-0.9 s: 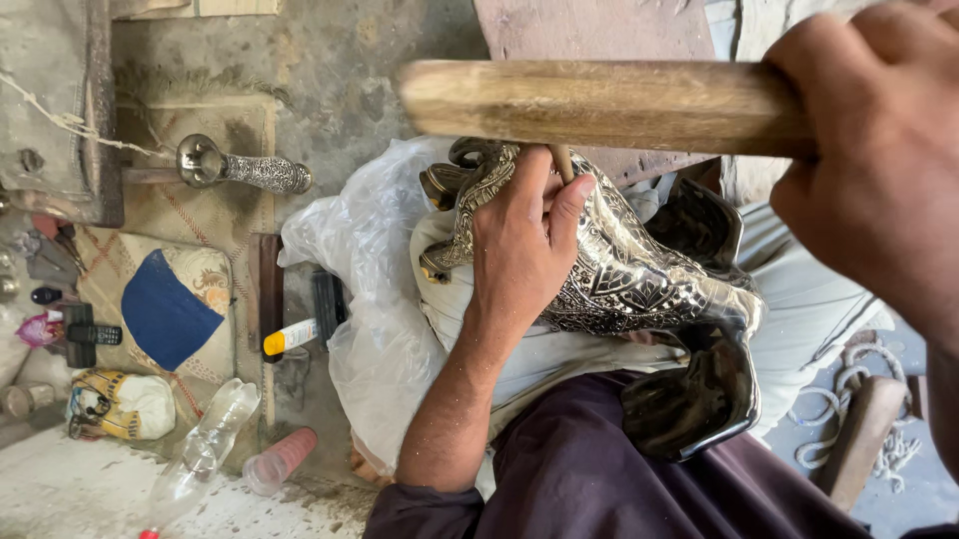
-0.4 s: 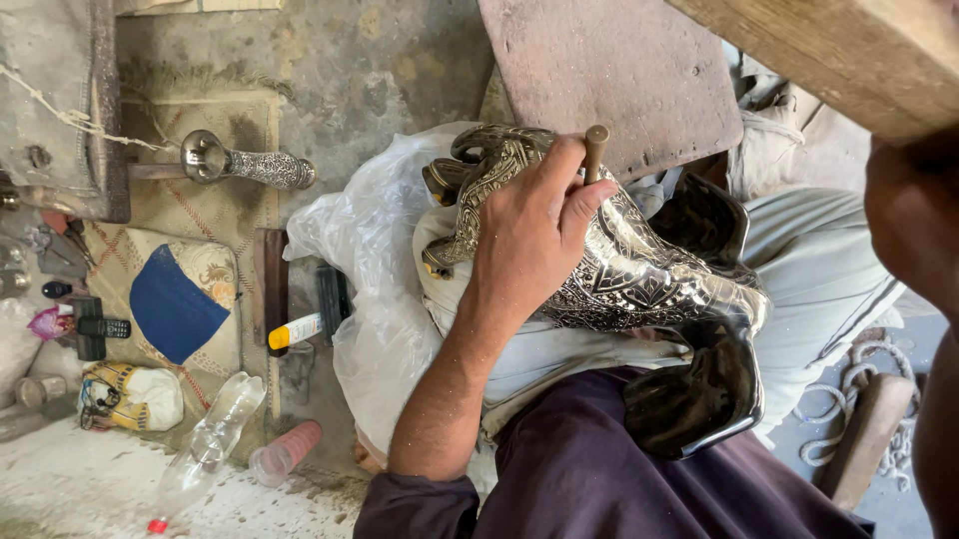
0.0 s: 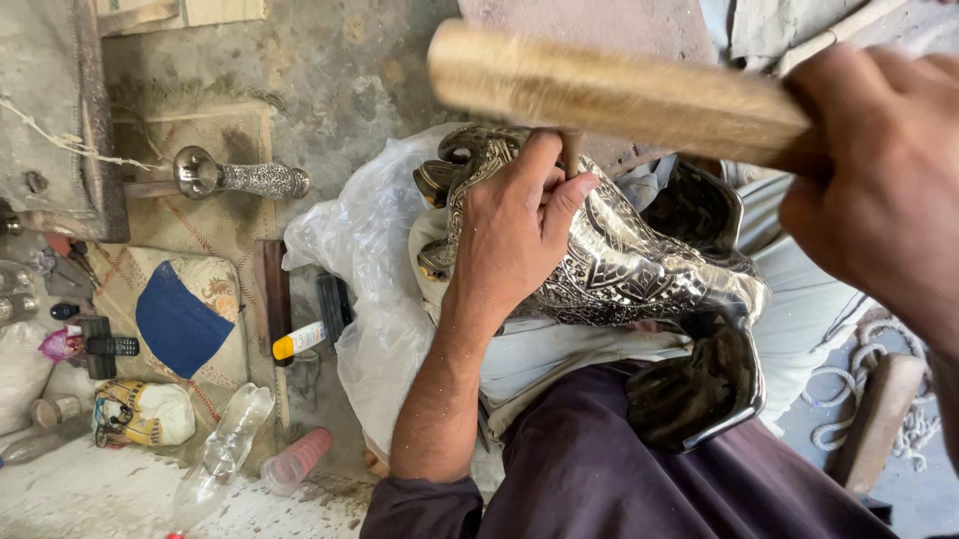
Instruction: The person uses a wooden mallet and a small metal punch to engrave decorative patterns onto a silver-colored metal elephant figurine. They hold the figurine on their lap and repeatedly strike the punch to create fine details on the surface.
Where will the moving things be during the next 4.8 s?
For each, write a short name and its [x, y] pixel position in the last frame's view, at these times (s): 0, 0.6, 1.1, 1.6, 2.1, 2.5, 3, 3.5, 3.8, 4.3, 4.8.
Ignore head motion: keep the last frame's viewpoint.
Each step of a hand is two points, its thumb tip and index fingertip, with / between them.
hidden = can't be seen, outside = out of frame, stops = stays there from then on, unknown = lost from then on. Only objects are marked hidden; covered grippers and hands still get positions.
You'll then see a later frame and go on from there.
wooden mallet: [652, 102] [754, 69] [637, 148] [909, 204] outside [875, 268] [824, 293] [898, 314] [772, 318] [926, 343] [772, 356]
small metal punch: [571, 157] [539, 189] [613, 212] [688, 236] [700, 237] [724, 255] [732, 272] [735, 272] [721, 286] [726, 289] [729, 307]
left hand: [595, 174]/[572, 148] [572, 199]/[551, 202] [576, 202]/[556, 197] [684, 268]/[699, 211] [672, 264]/[709, 213] [676, 265]/[731, 238] [683, 276]/[758, 255] [696, 285]/[744, 258] [690, 282]/[743, 267] [695, 294]/[742, 274] [695, 307]/[752, 288]
right hand: [806, 135]/[820, 70] [799, 155]/[808, 87] [853, 207]/[846, 134] [827, 317]/[878, 311] [833, 316]/[880, 281] [814, 366]/[859, 342] [789, 371]/[819, 359] [791, 382]/[835, 369] [780, 382]/[811, 370] [785, 394]/[821, 387] [770, 395]/[791, 388]

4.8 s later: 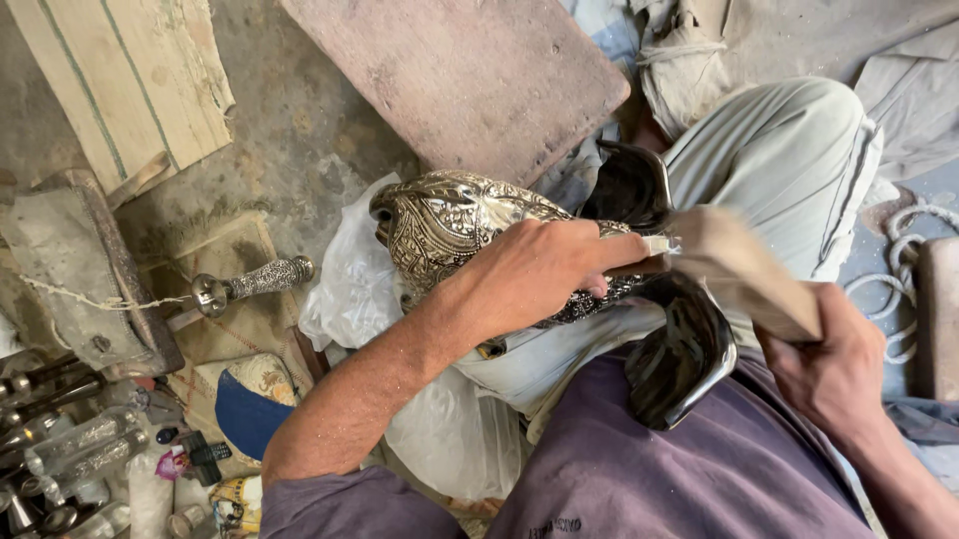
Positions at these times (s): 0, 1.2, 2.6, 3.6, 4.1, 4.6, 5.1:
wooden mallet: [749, 277] [818, 226] [814, 190] hidden hidden hidden hidden
small metal punch: [638, 265] [648, 233] [661, 211] [483, 302] [487, 287] [461, 315] [488, 331]
left hand: [609, 274]/[651, 240] [615, 223]/[663, 207] [613, 197]/[660, 182] [504, 318]/[484, 291] [505, 307]/[481, 278] [484, 317]/[468, 304] [506, 326]/[495, 317]
right hand: [757, 318]/[780, 304] [767, 258]/[791, 255] [785, 228]/[829, 229] [566, 273]/[561, 195] [501, 257]/[488, 189] [526, 87]/[523, 10] [837, 155]/[880, 97]

